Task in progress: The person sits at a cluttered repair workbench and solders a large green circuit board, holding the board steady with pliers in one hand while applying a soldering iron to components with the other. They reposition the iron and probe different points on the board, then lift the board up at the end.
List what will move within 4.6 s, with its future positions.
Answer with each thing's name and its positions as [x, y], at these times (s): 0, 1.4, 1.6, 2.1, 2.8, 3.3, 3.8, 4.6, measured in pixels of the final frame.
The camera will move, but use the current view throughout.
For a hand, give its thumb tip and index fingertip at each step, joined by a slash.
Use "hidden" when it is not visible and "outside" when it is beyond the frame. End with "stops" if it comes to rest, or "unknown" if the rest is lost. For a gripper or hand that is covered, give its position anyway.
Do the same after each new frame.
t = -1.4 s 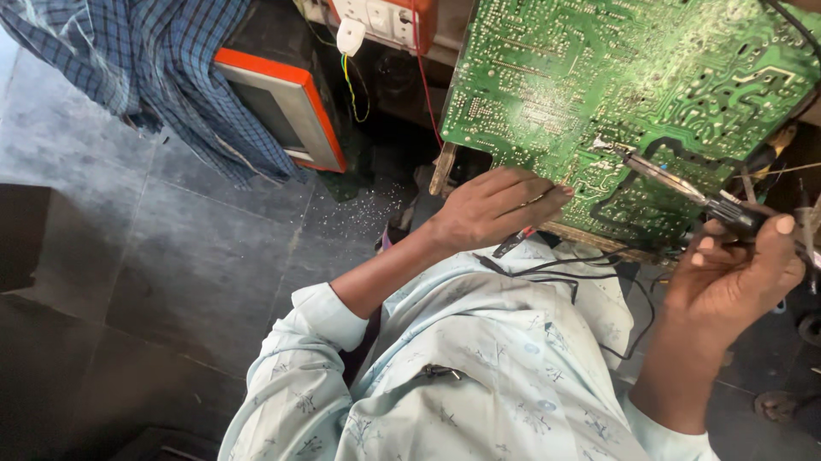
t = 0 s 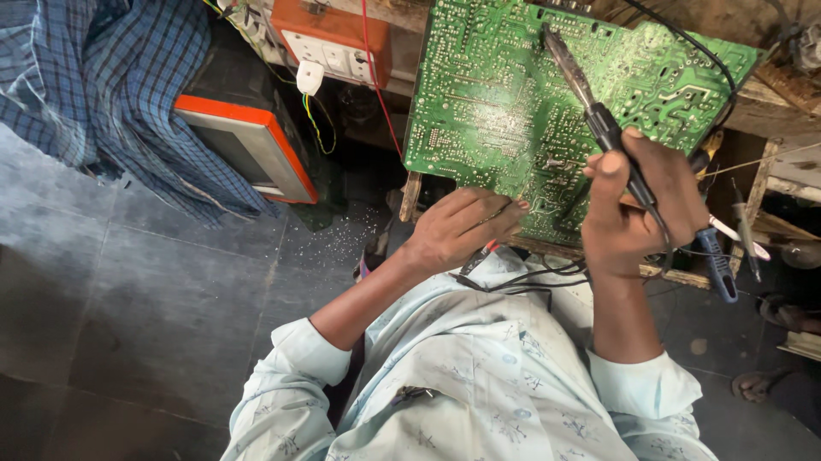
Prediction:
black-handled soldering iron: [603, 125] [606, 139] [649, 165] [712, 231] [700, 252] [690, 260] [670, 262] [642, 253]
large green circuit board: [564, 113] [568, 113] [563, 118] [552, 131] [550, 132] stops
red and black pliers: [478, 257] [479, 257] [464, 233] [445, 221] [443, 223] [453, 232] stops
left hand: [514, 226]/[524, 206] [514, 228]/[520, 207] [499, 214]/[500, 188] [479, 195]/[480, 180] [478, 195]/[480, 181] [487, 206]/[489, 193] stops
right hand: [616, 159]/[631, 136] [617, 177]/[633, 149] [682, 206]/[695, 180] [759, 270]/[747, 254] [752, 292]/[729, 274] [749, 288]/[722, 281] [727, 279]/[715, 280] [686, 274]/[690, 264]

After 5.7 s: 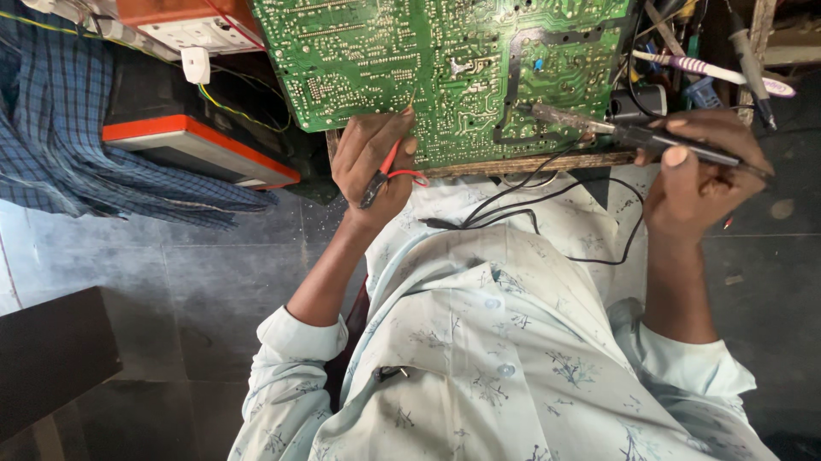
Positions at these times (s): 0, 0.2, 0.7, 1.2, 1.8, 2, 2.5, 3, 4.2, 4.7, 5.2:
black-handled soldering iron: [630, 134] [628, 144] [619, 153] [620, 155] [646, 116] [652, 96] [660, 64] [669, 62] outside outside outside
large green circuit board: [450, 26] [451, 26] [452, 26] [453, 28] [451, 29] [453, 32] [455, 32] [455, 32] outside stops
left hand: [415, 132]/[405, 116] [413, 131]/[405, 115] [414, 130]/[406, 116] [416, 131]/[409, 117] [418, 132]/[410, 113] [420, 132]/[411, 114] [419, 133]/[410, 114] [419, 132]/[409, 113] [432, 133]/[415, 104] stops
right hand: [675, 150]/[682, 129] [666, 162]/[673, 141] [656, 173]/[664, 158] [667, 178]/[666, 156] [711, 109]/[710, 115] [719, 81]/[713, 97] [721, 39]/[704, 58] [730, 30]/[717, 48] outside outside outside

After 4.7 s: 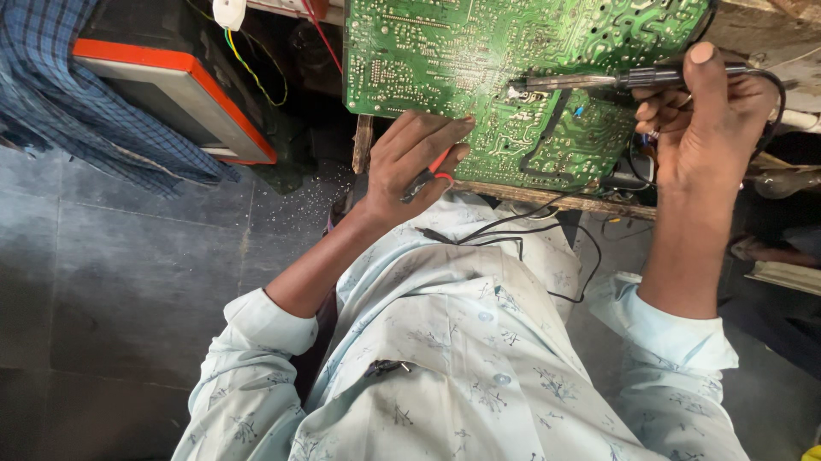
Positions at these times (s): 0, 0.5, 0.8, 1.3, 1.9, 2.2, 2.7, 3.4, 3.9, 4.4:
black-handled soldering iron: [640, 78] [646, 79] [645, 77] [650, 80] [681, 173] [648, 185] [645, 186] [641, 172] [658, 142] [655, 139]
right hand: [702, 59]/[675, 91] [707, 60]/[682, 95] [705, 57]/[678, 93] [718, 64]/[690, 101] [743, 177]/[750, 186] [700, 193]/[688, 195] [689, 196]/[692, 191] [696, 178]/[706, 179] [714, 132]/[700, 147] [708, 130]/[698, 135]

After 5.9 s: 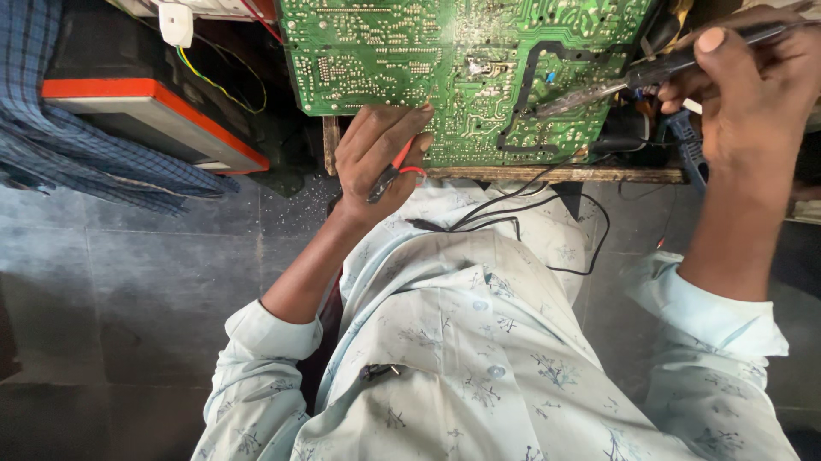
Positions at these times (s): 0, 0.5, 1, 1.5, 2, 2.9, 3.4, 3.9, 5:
black-handled soldering iron: [649, 73] [657, 76] [650, 75] [643, 79] [679, 76] [643, 37] [632, 22] [635, 18] [631, 52]
large green circuit board: [470, 26] [469, 23] [470, 25] [469, 24] [474, 11] [476, 0] stops
right hand: [710, 42]/[707, 63] [719, 43]/[714, 63] [715, 40]/[706, 61] [706, 46]/[704, 68] [730, 34]/[717, 63] outside/[703, 36] outside/[693, 15] outside/[689, 18] [712, 29]/[695, 44]

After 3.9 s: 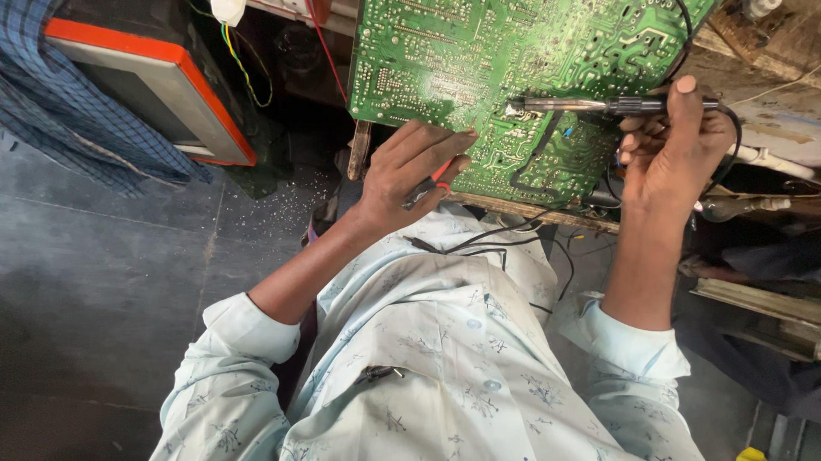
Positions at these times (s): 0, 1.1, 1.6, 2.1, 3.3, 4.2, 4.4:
black-handled soldering iron: [623, 105] [622, 130] [628, 129] [624, 131] [631, 154] [608, 168] [609, 167]
right hand: [691, 81]/[662, 114] [686, 126]/[669, 134] [694, 127]/[673, 134] [688, 129]/[671, 136] [684, 168]/[673, 156] [645, 191]/[642, 168] [647, 191]/[645, 169]

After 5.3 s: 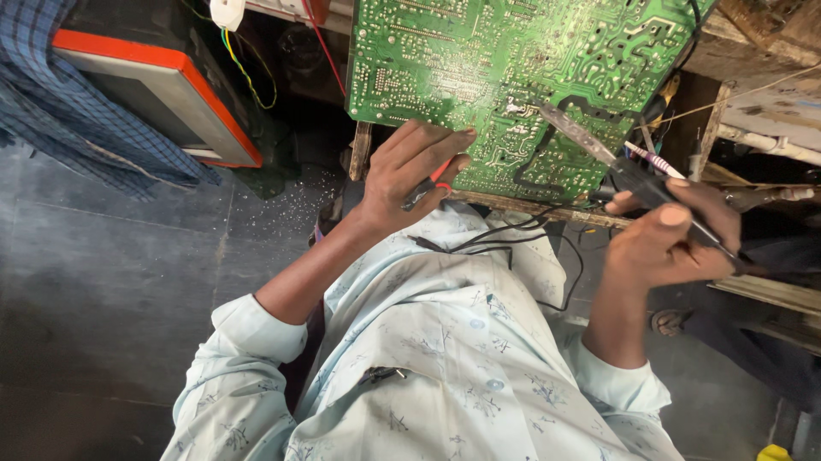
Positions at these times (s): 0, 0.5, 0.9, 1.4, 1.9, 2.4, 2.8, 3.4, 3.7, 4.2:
black-handled soldering iron: [634, 178] [611, 185] [601, 171] [595, 178] [584, 188] [640, 209] [730, 232] [712, 236] [705, 233] [699, 232]
large green circuit board: [522, 58] [523, 61] [525, 62] [524, 62] [524, 62] [523, 61] [511, 61] [500, 73] stops
red and black pliers: [428, 182] [427, 183] [428, 182] [428, 183] [427, 183] [423, 183] [414, 185] [408, 185] stops
left hand: [464, 162]/[469, 135] [462, 165]/[468, 132] [461, 167]/[468, 137] [463, 166]/[468, 136] [463, 165]/[469, 135] [457, 162]/[462, 137] [446, 161]/[453, 140] [440, 156]/[447, 142] stops
right hand: [678, 218]/[687, 190] [644, 218]/[654, 187] [628, 197]/[637, 174] [620, 207]/[631, 181] [597, 225]/[619, 201] [668, 260]/[693, 231] [776, 286]/[773, 260] [739, 281]/[713, 273] [733, 282]/[697, 262] [732, 274]/[694, 268]

